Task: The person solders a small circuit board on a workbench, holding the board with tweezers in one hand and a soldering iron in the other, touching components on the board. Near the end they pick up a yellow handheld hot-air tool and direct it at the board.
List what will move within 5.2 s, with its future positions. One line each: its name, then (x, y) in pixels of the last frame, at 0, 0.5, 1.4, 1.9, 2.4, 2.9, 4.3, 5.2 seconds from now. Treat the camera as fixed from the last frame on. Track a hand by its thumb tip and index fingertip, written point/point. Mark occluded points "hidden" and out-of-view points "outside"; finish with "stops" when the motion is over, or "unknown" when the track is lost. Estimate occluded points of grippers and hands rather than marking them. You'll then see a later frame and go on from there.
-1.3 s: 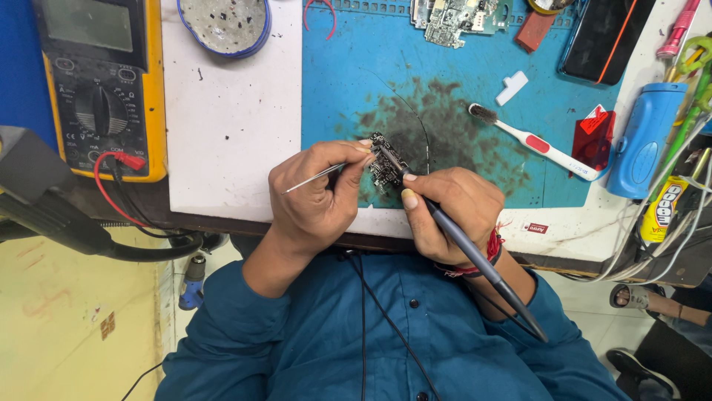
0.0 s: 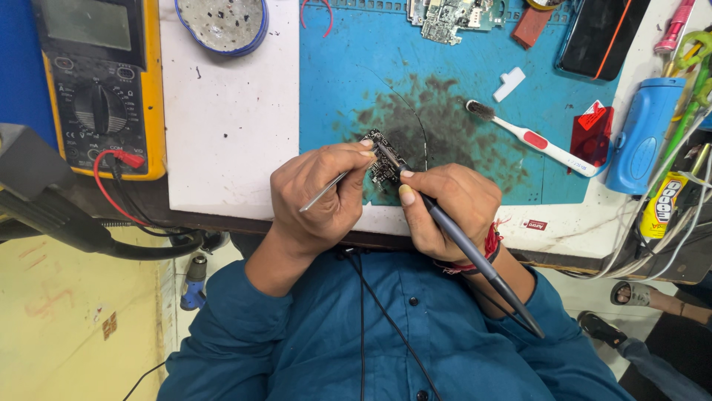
metal tweezers: (337, 179) (336, 178) (353, 203) (322, 167) (323, 167) (322, 166) (319, 159) (317, 155)
left hand: (371, 155)/(361, 157) (371, 153)/(360, 156) (367, 169)/(370, 167) (358, 150)/(350, 149) (360, 148)/(351, 148) (359, 149)/(350, 149) (357, 145)/(346, 145) (355, 142)/(346, 141)

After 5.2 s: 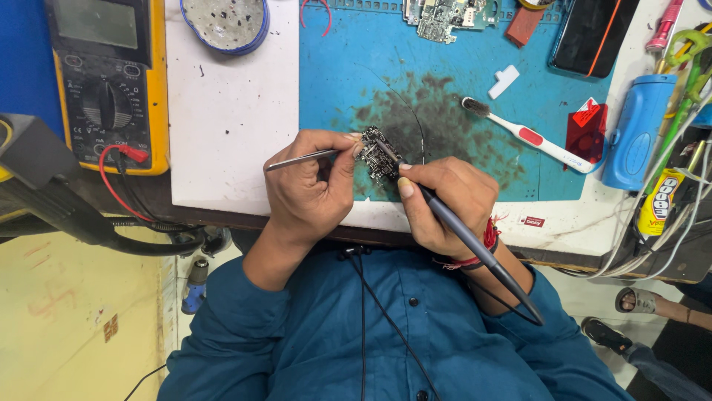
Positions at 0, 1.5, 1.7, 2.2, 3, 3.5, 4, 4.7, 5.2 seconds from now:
grey soldering iron: (456, 226) (457, 216) (458, 214) (455, 218) (457, 220) (455, 220) (455, 222) (451, 224) (432, 223)
right hand: (406, 177)/(408, 169) (390, 180)/(413, 166) (390, 187)/(412, 165) (390, 184)/(411, 168) (393, 181)/(410, 169) (394, 178)/(412, 168) (394, 178)/(410, 169) (389, 181)/(405, 170) (383, 180)/(392, 161)

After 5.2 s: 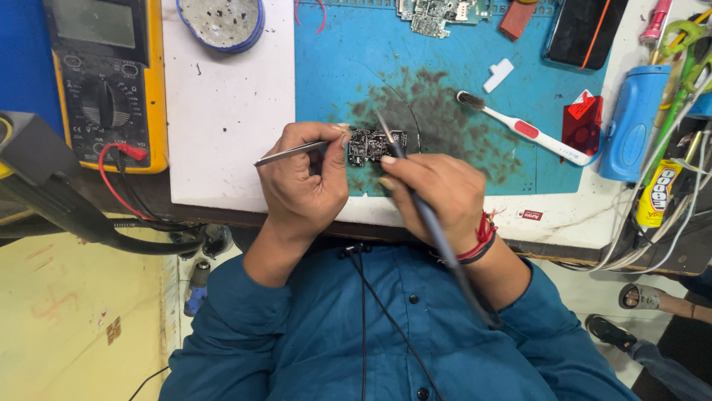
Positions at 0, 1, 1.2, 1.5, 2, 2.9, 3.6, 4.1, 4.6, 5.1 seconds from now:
small black circuit board: (376, 147) (376, 117) stops
metal tweezers: (306, 148) (322, 138) stops
grey soldering iron: (431, 219) (462, 230) (457, 231) (457, 231) (456, 230) (457, 231) (451, 232) stops
left hand: (344, 131)/(332, 131) (356, 131)/(345, 130) stops
right hand: (381, 177)/(390, 158) (412, 181)/(417, 172) (406, 180)/(412, 173) (404, 177)/(411, 173) (403, 178)/(411, 173) (404, 176)/(414, 173) (405, 178)/(411, 176) stops

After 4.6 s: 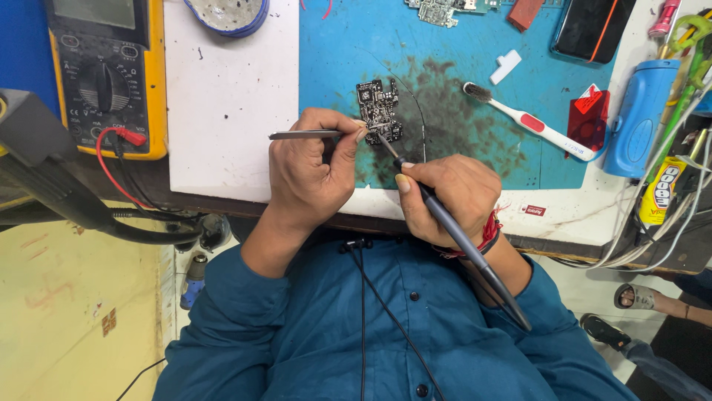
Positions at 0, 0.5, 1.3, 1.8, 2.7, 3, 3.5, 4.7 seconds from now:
metal tweezers: (328, 134) (329, 133) (328, 134) (329, 135) (325, 134) (326, 133) (329, 133) (322, 101)
left hand: (361, 126)/(348, 125) (362, 126)/(349, 126) (362, 128)/(349, 125) (362, 127)/(350, 126) (361, 127)/(348, 126) (361, 127)/(349, 125) (363, 128)/(352, 125) (358, 109)/(342, 101)

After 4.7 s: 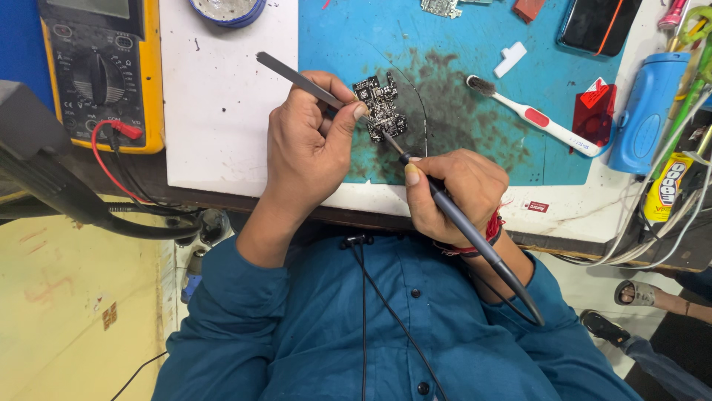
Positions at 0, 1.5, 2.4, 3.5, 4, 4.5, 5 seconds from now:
grey soldering iron: (464, 223) (450, 227) stops

